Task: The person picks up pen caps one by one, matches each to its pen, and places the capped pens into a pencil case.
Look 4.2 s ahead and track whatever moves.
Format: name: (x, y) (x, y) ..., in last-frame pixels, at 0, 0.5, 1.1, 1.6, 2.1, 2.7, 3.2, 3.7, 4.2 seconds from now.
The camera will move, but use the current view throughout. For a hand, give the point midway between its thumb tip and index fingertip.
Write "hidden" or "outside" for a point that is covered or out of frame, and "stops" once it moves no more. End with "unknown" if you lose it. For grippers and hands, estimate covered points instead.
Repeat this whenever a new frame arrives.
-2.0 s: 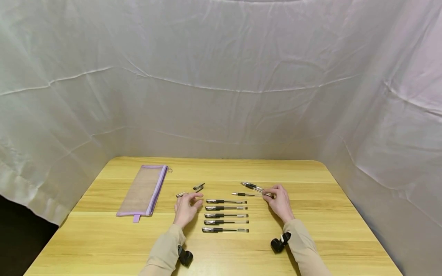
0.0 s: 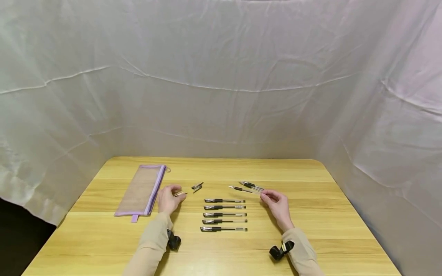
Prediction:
clear pen with black grip: (247, 192) (247, 191) (244, 190) (239, 190) (236, 190) (236, 191) (235, 191) (233, 192) (231, 193)
clear pen cap with black clip: (180, 194) (182, 194) (190, 189) (202, 188) (212, 190) (214, 191) stops
left hand: (185, 192) (184, 193) (190, 190) (200, 188) (209, 190) (211, 192) stops
right hand: (262, 194) (263, 194) (259, 192) (254, 190) (252, 189) (251, 189) stops

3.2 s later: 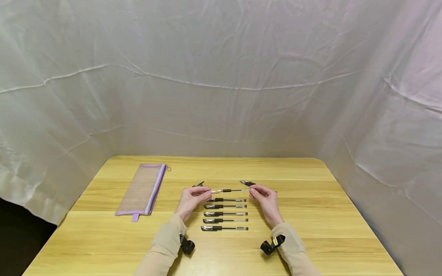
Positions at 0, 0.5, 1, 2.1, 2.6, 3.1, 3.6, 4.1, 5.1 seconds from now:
left hand: (212, 192) (213, 192) (214, 192) (208, 192) (209, 193) (208, 192) (205, 194) stops
right hand: (251, 188) (250, 189) (249, 190) (244, 191) (244, 194) (246, 193) (262, 193) (266, 190) (267, 191)

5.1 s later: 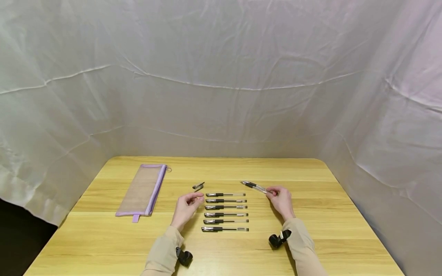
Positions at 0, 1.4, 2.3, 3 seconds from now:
left hand: (204, 197) (205, 198) (193, 190) (200, 188)

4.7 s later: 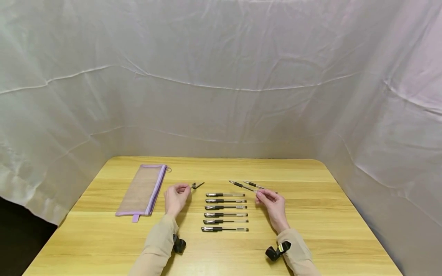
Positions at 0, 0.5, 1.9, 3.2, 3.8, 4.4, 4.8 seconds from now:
clear pen with black grip: (247, 188) (246, 188) (245, 188) (237, 193) (236, 194) stops
clear pen cap with black clip: (192, 186) (192, 186) (192, 183) (212, 187) (213, 189) stops
left hand: (191, 187) (192, 187) (193, 183) (210, 189) (211, 190) stops
right hand: (258, 192) (259, 192) (257, 192) (250, 194) stops

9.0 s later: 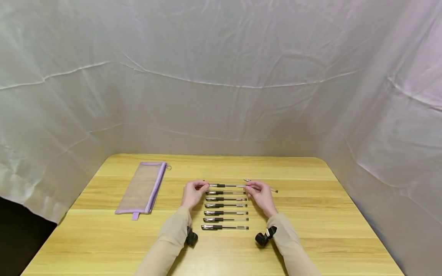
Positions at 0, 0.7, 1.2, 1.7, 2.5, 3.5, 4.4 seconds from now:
left hand: (210, 185) (209, 185) (209, 185) (207, 186) (201, 189) stops
right hand: (246, 186) (244, 187) (244, 187) (258, 189) (273, 189) stops

